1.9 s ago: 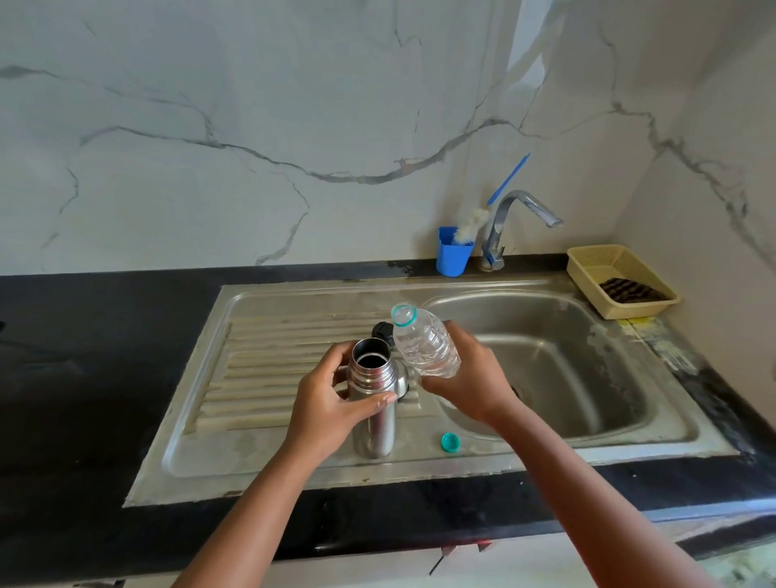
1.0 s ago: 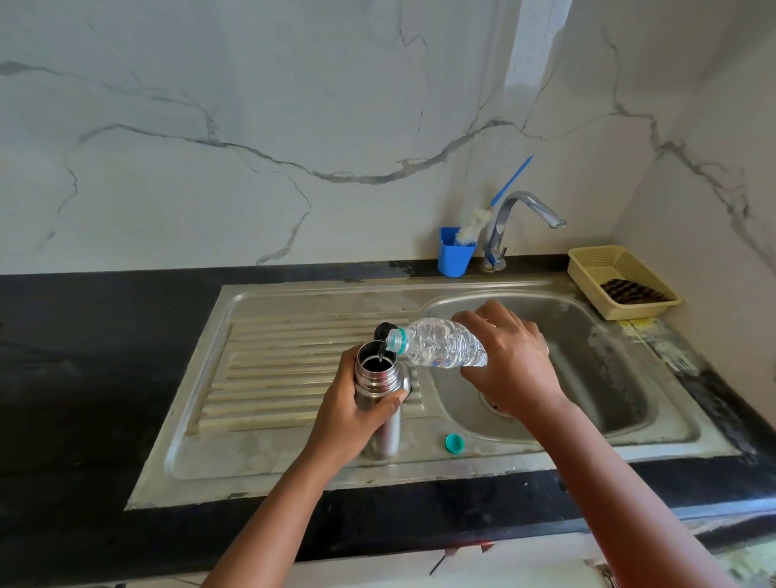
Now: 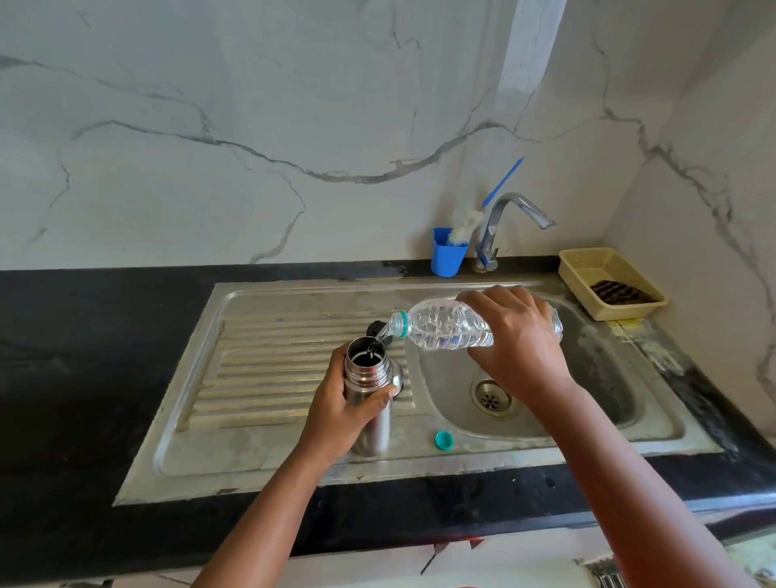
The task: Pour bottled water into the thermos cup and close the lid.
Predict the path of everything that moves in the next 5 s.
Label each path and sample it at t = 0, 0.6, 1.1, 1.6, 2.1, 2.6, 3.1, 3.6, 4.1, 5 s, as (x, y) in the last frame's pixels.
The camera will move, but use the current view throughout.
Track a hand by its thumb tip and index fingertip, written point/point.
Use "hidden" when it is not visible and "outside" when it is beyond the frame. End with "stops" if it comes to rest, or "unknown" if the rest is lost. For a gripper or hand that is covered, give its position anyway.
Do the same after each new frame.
clear plastic water bottle: (473, 324) (477, 319) (475, 313) (474, 310) (469, 307) (464, 308) (459, 304) (459, 301) (457, 298) (453, 291)
right hand: (475, 347)/(462, 298) (481, 341)/(466, 294) (487, 332)/(467, 288) (489, 324)/(462, 285) (489, 315)/(458, 281) (484, 318)/(451, 285) (483, 307)/(447, 280) (483, 302)/(445, 276) (479, 297)/(443, 271) (473, 294)/(433, 269)

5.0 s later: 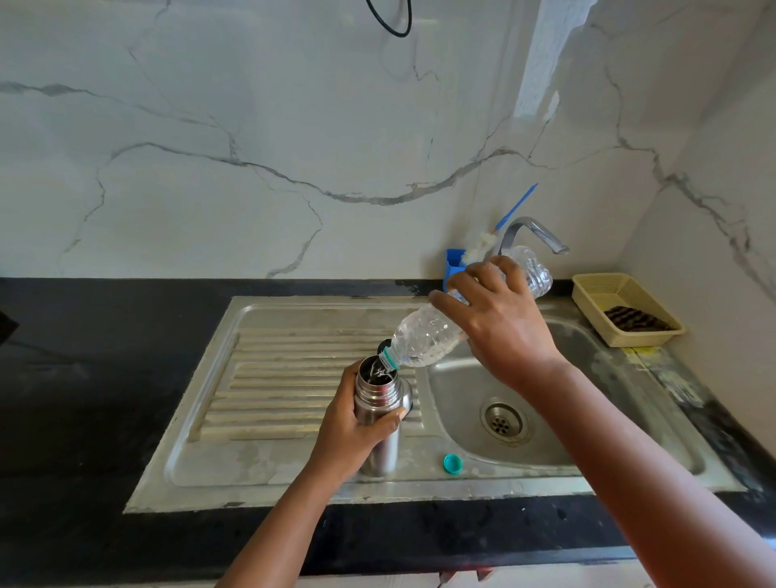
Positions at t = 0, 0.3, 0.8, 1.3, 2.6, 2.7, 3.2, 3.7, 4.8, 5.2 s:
clear plastic water bottle: (464, 313) (463, 308) (459, 299) (464, 272) (428, 419) (425, 420) (430, 424) (430, 424) (444, 427) (462, 426)
teal bottle cap: (452, 463) (452, 463) (452, 463) (452, 463) (452, 463) (452, 463) (452, 463) (461, 461) (462, 383) (462, 400)
left hand: (404, 416)/(381, 368) (402, 417)/(381, 369) (401, 417)/(382, 369) (402, 418)/(382, 370) (405, 417)/(381, 370) (406, 417)/(382, 370) (403, 419)/(380, 373) (407, 420)/(381, 371) (454, 402)/(431, 347) (458, 426)/(444, 375)
right hand: (484, 316)/(445, 291) (484, 305)/(444, 291) (475, 290)/(436, 276) (473, 260)/(437, 253) (405, 448)/(423, 405) (405, 451)/(420, 403) (450, 457)/(444, 408) (448, 467)/(445, 449) (449, 392)/(439, 371) (454, 411)/(434, 390)

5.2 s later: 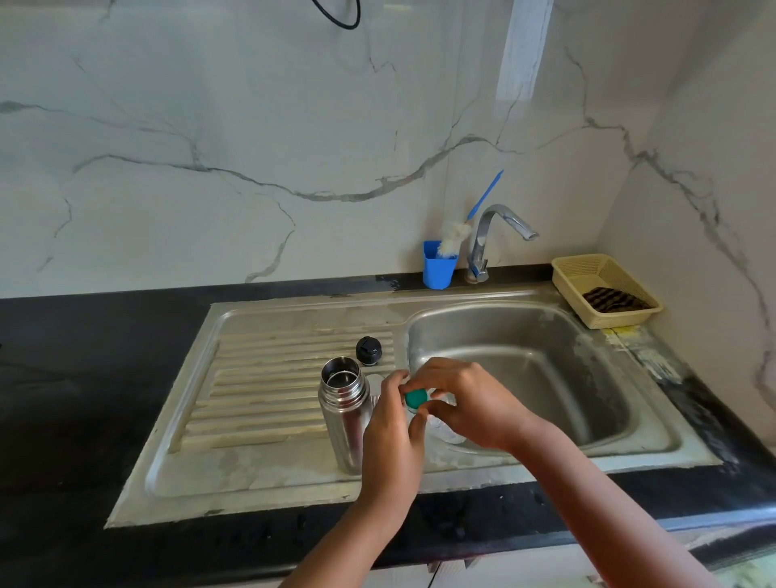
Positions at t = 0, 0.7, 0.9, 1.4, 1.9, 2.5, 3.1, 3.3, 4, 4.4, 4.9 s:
clear plastic water bottle: (434, 419) (420, 417) (421, 419) (419, 423) (421, 418) (433, 359) (344, 286) (340, 290) (343, 288) (341, 282) (341, 282)
teal bottle cap: (416, 398) (418, 386) (422, 385) (419, 387) (422, 384) (423, 299) (333, 244) (329, 250) (335, 246) stops
left hand: (427, 421)/(409, 372) (439, 417)/(416, 380) (440, 415)/(421, 380) (442, 409)/(418, 377) (441, 412)/(424, 382) (435, 329)/(430, 302) (340, 256)/(333, 242) (335, 260)/(328, 247) (339, 257)/(324, 242) (342, 296)/(318, 286) (353, 367)/(360, 355)
right hand: (420, 406)/(398, 387) (422, 397)/(406, 376) (409, 391)/(421, 377) (428, 391)/(408, 372) (410, 388)/(441, 386) (404, 300)/(438, 301) (337, 248)/(344, 244) (338, 255)/(339, 247) (340, 256)/(352, 241) (353, 302)/(359, 295) (373, 359)/(364, 336)

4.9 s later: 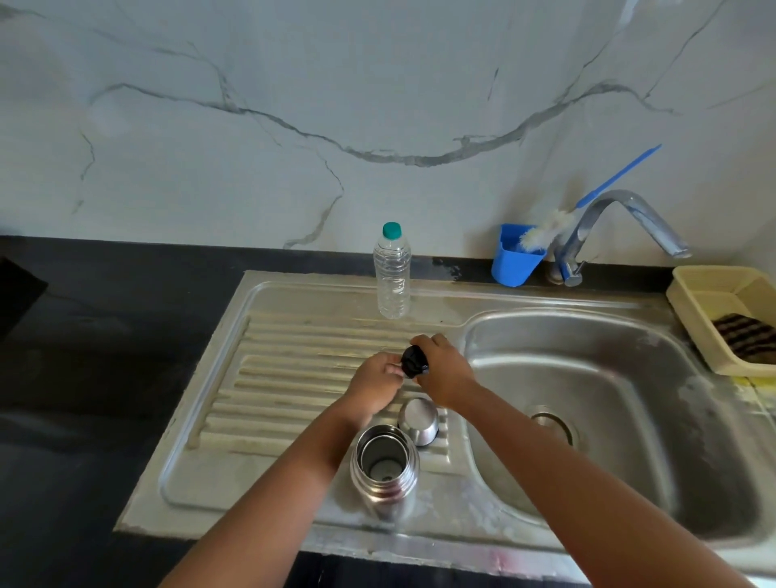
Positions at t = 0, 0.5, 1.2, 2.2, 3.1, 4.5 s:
steel thermos body: (386, 475) (386, 475) (387, 496) (385, 499) (381, 514) (382, 515)
black thermos stopper: (415, 361) (419, 332) (387, 447) (378, 466) (378, 469) (384, 456)
left hand: (395, 384)/(405, 367) (368, 339)/(391, 317) (413, 517)/(390, 424) (405, 503)/(389, 428) (409, 522)/(387, 429) (377, 507)/(382, 401)
right hand: (421, 374)/(412, 342) (401, 355)/(413, 293) (386, 483)/(370, 410) (381, 496)/(335, 446) (379, 486)/(340, 417) (413, 381)/(419, 393)

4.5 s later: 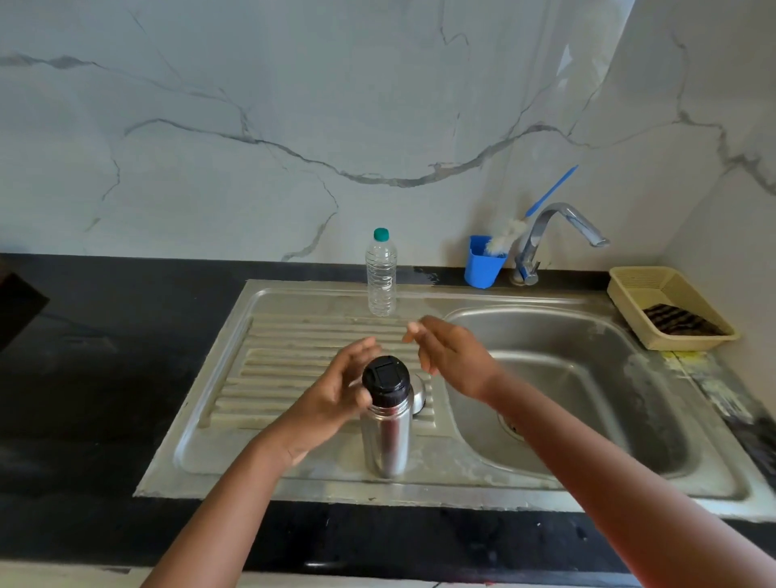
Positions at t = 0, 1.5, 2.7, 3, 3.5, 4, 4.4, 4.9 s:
steel thermos body: (387, 426) (387, 426) (384, 445) (384, 437) stops
steel thermos cup lid: (416, 394) (385, 378) (368, 384) (383, 383) (381, 386) (387, 385) stops
left hand: (385, 399)/(382, 349) (369, 418)/(358, 351) (395, 436)/(381, 401) (399, 437)/(385, 383) stops
right hand: (406, 328)/(410, 346) (379, 402)/(364, 341) (345, 372)/(364, 339) (381, 416)/(353, 347) (372, 399)/(375, 354) (372, 384)/(353, 352) (352, 355)/(403, 336) (359, 371)/(404, 333)

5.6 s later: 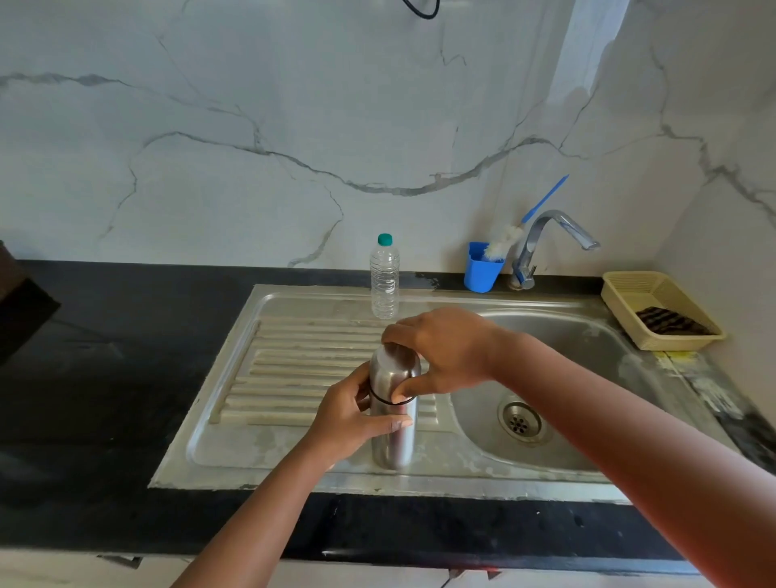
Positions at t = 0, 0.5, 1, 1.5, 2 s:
steel thermos body: (394, 424) (393, 427) (393, 424) (379, 382) (346, 274)
steel thermos cup lid: (394, 372) (390, 370) (395, 372) (376, 332) (343, 232)
left hand: (403, 423)/(395, 379) (408, 419)/(396, 383) (418, 426)/(381, 372) (394, 382)/(369, 340) (350, 274)/(336, 247)
right hand: (392, 393)/(391, 347) (368, 383)/(409, 358) (389, 431)/(405, 357) (369, 378)/(383, 342) (342, 261)/(355, 237)

